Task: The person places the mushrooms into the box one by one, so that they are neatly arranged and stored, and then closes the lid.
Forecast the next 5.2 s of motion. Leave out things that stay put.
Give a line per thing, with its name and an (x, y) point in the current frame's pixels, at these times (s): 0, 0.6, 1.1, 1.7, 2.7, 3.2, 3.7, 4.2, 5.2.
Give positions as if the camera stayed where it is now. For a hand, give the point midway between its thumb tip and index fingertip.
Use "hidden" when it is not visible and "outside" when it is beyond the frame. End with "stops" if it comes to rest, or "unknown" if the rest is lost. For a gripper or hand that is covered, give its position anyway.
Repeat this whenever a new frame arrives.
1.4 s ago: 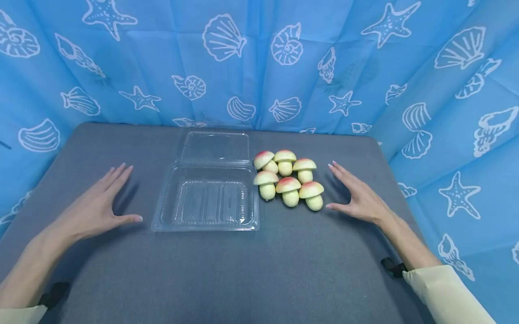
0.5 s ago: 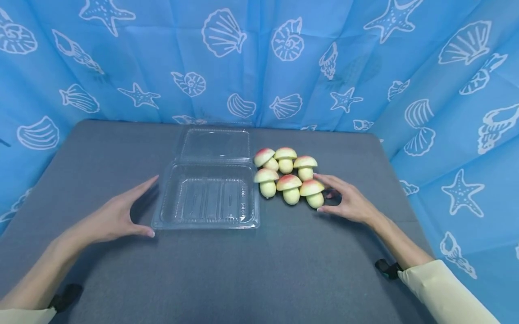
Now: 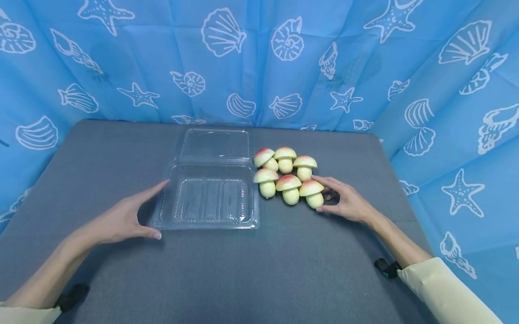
yellow toy mushroom with red-tipped cap: (312, 193) (317, 194) (322, 185) (319, 177) (287, 169) (267, 168) (252, 170) (231, 173) (204, 179)
right hand: (319, 194) (323, 192) (329, 184) (325, 176) (292, 168) (273, 168) (259, 169) (238, 173) (210, 179)

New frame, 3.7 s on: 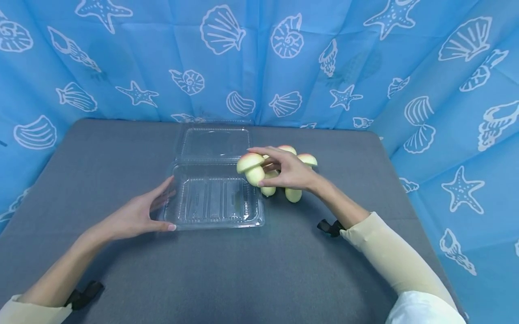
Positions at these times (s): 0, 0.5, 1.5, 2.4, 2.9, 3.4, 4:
yellow toy mushroom with red-tipped cap: (252, 168) (231, 171) (204, 178) (194, 184) stops
right hand: (259, 167) (238, 171) (210, 178) (200, 183) (201, 183) (203, 182) (214, 175)

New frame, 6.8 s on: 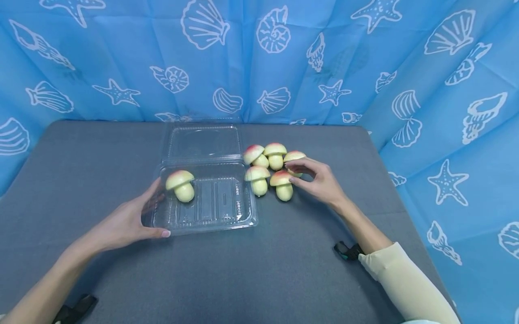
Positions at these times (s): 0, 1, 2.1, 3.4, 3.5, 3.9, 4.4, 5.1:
yellow toy mushroom with red-tipped cap: (283, 185) (280, 190) (283, 181) (259, 169) (256, 170) (245, 173) (229, 172) (215, 176)
right hand: (293, 173) (287, 186) (289, 180) (265, 169) (262, 170) (249, 173) (234, 171) (219, 175)

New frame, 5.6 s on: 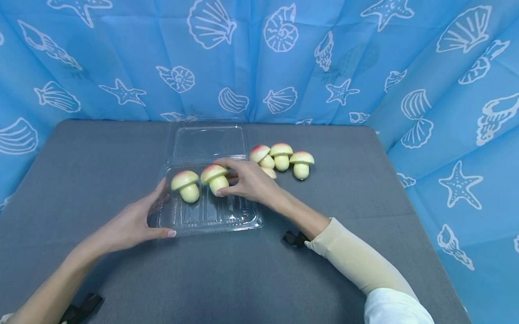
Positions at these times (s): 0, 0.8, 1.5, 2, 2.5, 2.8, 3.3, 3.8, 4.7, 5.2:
yellow toy mushroom with red-tipped cap: (217, 179) (214, 186) stops
yellow toy mushroom with red-tipped cap: (268, 174) (268, 174) (268, 174) (268, 174) (268, 174) (268, 174) (269, 186) (266, 188) (273, 180) (262, 182)
right hand: (219, 178) (215, 185) (219, 181) (236, 173) (254, 168) (266, 169) (272, 176) (267, 184) (276, 176) (266, 178)

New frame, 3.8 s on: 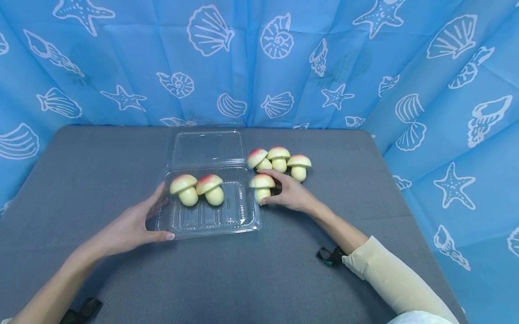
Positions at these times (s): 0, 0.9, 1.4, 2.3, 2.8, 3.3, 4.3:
yellow toy mushroom with red-tipped cap: (263, 188) (269, 179) (259, 180) (221, 198) (204, 202) (194, 210) (190, 215)
right hand: (265, 186) (273, 178) (264, 180) (226, 197) (209, 202) (199, 210) (194, 214)

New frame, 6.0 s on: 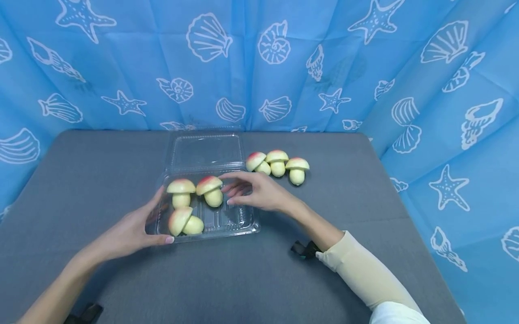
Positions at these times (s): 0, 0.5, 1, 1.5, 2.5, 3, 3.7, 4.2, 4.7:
right hand: (229, 191) (250, 181) (273, 173) (291, 170) (309, 164) (304, 167) (301, 166) (307, 164) (307, 163)

